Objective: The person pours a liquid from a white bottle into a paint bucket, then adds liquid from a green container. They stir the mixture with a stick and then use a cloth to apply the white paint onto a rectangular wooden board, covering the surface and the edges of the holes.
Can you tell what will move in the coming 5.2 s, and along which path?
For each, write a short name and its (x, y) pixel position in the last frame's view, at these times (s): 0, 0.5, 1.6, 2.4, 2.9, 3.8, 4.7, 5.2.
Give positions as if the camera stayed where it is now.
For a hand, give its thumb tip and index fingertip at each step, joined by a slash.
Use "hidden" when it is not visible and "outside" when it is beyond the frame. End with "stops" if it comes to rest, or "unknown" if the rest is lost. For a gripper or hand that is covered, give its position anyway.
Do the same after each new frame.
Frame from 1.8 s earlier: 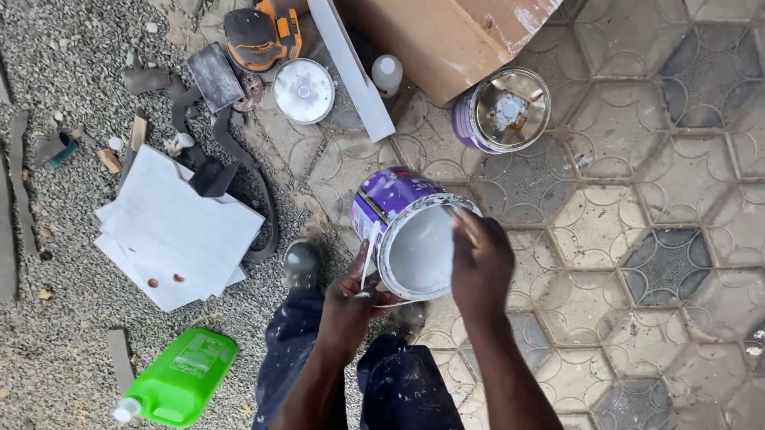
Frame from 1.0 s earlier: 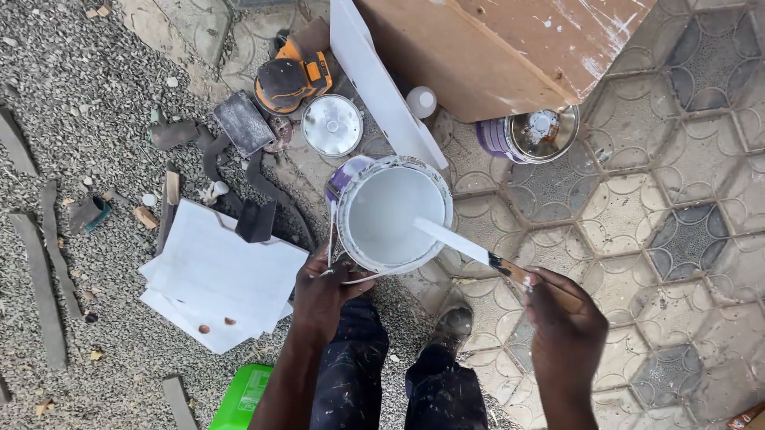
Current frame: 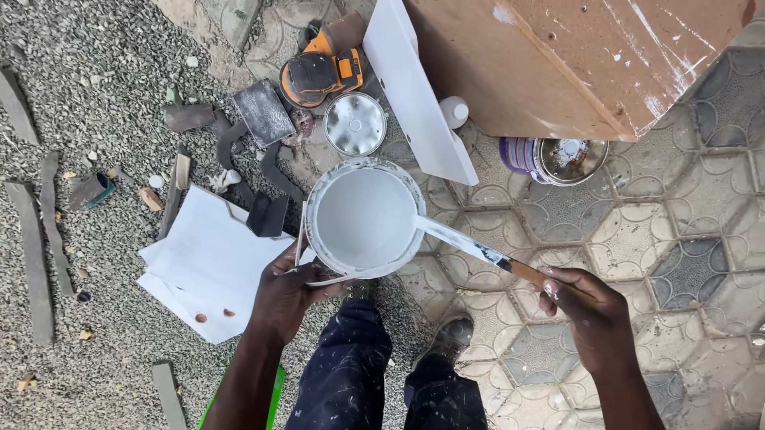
open purple bucket of white paint: (365, 219) (364, 226) (361, 231) (354, 229) (351, 224) (387, 200) stops
wooden stirring stick: (500, 260) (417, 237) (462, 259) (453, 239) (404, 237) (393, 178) (375, 175) (326, 158)
round metal paint lid: (355, 124) (355, 124) (355, 124) (355, 124) (355, 124) (355, 124) (335, 123) (335, 146)
left hand: (326, 271)/(317, 227) (319, 273)/(315, 232) (315, 273)/(315, 234) (312, 273)/(311, 233) (316, 265)/(313, 231) (332, 192)/(350, 212) (329, 157)/(330, 157) (274, 195)/(287, 200)
right hand: (553, 285)/(543, 271) (462, 266)/(439, 247) (507, 273)/(494, 279) (490, 257)/(481, 241) (441, 248)/(440, 273) (407, 210)/(404, 211) (381, 209)/(385, 206) (318, 180)/(305, 181)

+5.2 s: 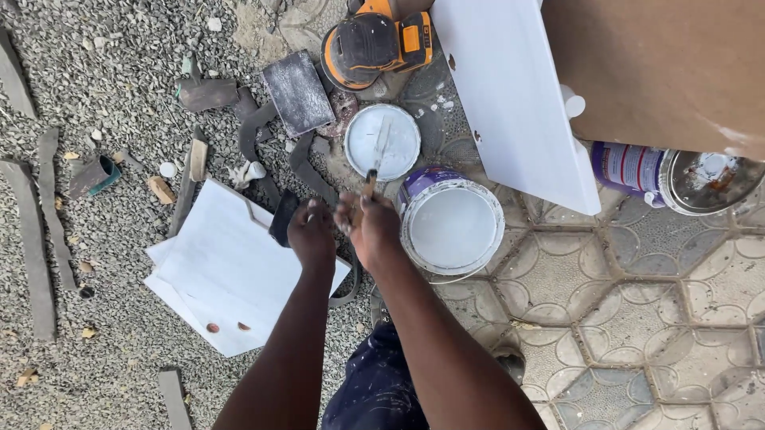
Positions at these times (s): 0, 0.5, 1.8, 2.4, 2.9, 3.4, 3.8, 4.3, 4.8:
wooden stirring stick: (375, 161) (343, 163) stops
white board with two holes: (514, 102) (514, 102) hidden hidden hidden outside outside hidden outside
left hand: (307, 205)/(323, 212) (439, 258)/(451, 263) unknown
right hand: (365, 192)/(347, 191) (498, 271)/(490, 302) unknown

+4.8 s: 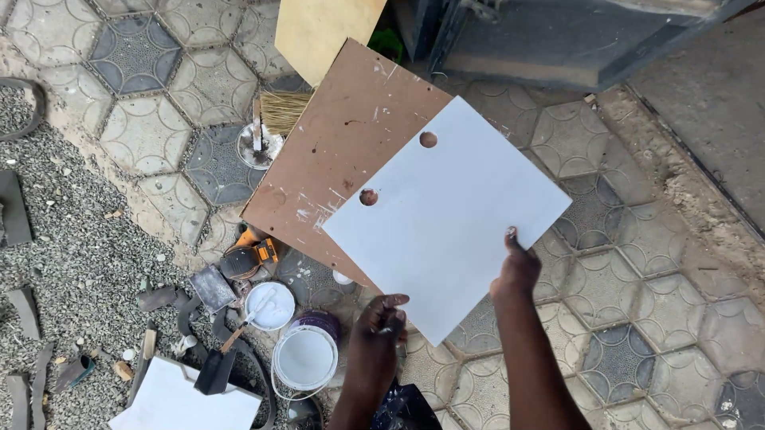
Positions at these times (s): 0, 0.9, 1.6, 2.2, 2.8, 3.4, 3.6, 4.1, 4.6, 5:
open purple bucket of white paint: (306, 352) (306, 352) (306, 352) (306, 352) (306, 352) (306, 352) (306, 352) (306, 352) (330, 363) (389, 357)
white board with two holes: (447, 217) (419, 259) stops
white balled cloth pad: hidden hidden hidden hidden hidden hidden outside (321, 423) (403, 407) (478, 347)
left hand: (397, 316)/(408, 303) outside outside outside outside outside outside (289, 403)/(295, 399) (304, 403)/(299, 384) (365, 389)/(356, 369)
right hand: (508, 229)/(507, 244) outside outside outside outside outside outside (334, 397)/(338, 401) (411, 387)/(406, 393) (468, 329)/(465, 330)

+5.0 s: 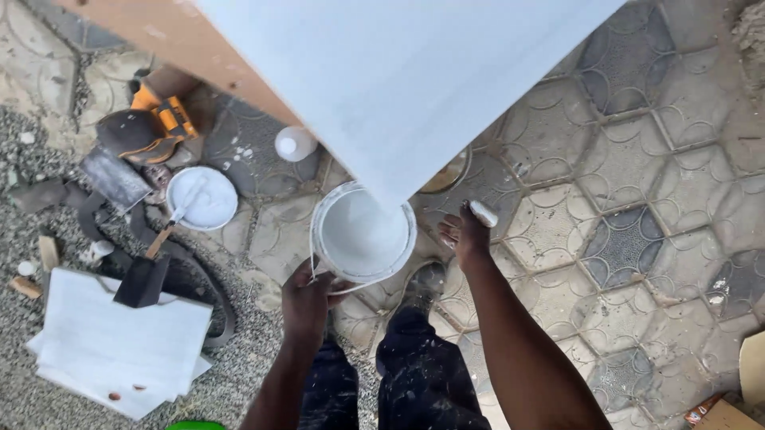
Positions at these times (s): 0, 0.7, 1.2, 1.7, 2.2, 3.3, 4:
open purple bucket of white paint: (363, 233) (374, 229) (405, 253) (528, 218) (546, 195) (528, 190) (525, 194)
closed purple can with metal lid: (448, 173) (418, 158) (453, 167) (442, 164) stops
white balled cloth pad: (482, 214) (488, 179) (549, 189) (584, 238) (605, 256) (599, 260) (669, 245)
left hand: (331, 272)/(320, 249) (366, 283)/(362, 271) (388, 314)/(386, 300) (498, 269)/(472, 233) (516, 244)/(500, 223) (481, 232)/(492, 215) (488, 218)/(485, 251)
right hand: (464, 201)/(459, 205) (448, 182)/(440, 179) (489, 199)/(492, 191) (524, 237)/(528, 252) (556, 275)/(544, 274) (562, 283)/(561, 267) (592, 253)/(587, 245)

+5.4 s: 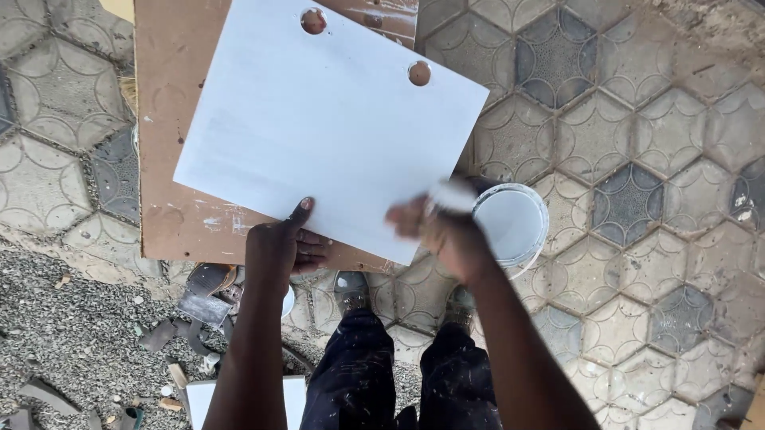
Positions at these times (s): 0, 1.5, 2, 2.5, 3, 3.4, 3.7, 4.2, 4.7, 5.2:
white balled cloth pad: (452, 197) (497, 223) (490, 211) (490, 217) (486, 226) (492, 233) (484, 223) (484, 235) (500, 238) (396, 235)
left hand: (318, 199)/(319, 239) (474, 257)/(468, 245) (467, 255)/(462, 241) (465, 251)/(464, 238) (467, 253)/(466, 237) (466, 256)/(463, 238) (465, 256)/(464, 237) (469, 258)/(463, 237) (433, 275)/(437, 251) (342, 322)/(326, 280)
right hand: (424, 213)/(407, 212) (507, 223)/(512, 216) (492, 210)/(489, 209) (492, 211)/(490, 213) (495, 225)/(489, 223) (501, 228)/(507, 235) (491, 219)/(484, 219) (495, 225)/(491, 226) (512, 239)/(507, 243) (421, 265)/(405, 246)

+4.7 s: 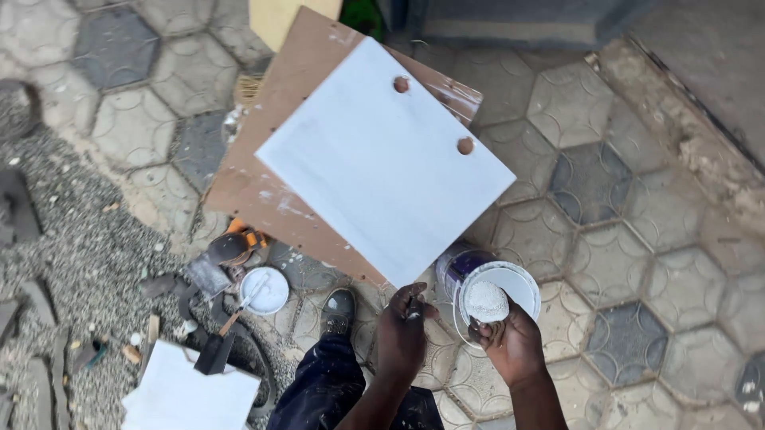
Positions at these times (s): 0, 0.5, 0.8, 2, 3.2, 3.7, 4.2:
white board with two holes: (386, 161) (386, 161) (386, 161) (386, 161) (434, 170) (637, 198) (719, 297)
white balled cloth pad: (485, 302) (398, 253) (343, 149) outside (473, 241) (750, 343) hidden
unpainted yellowish plywood board: (282, 18) (282, 18) (282, 18) outside (251, 114) (255, 74) (360, 155)
left hand: (415, 303)/(426, 287) (325, 311)/(328, 271) (279, 183)/(296, 183) outside (244, 254)/(245, 248) (164, 237)/(158, 232) (232, 266)/(235, 232)
right hand: (495, 307)/(490, 309) (408, 285)/(402, 265) (333, 177)/(343, 150) outside (453, 230)/(459, 234) (693, 313)/(734, 335) outside

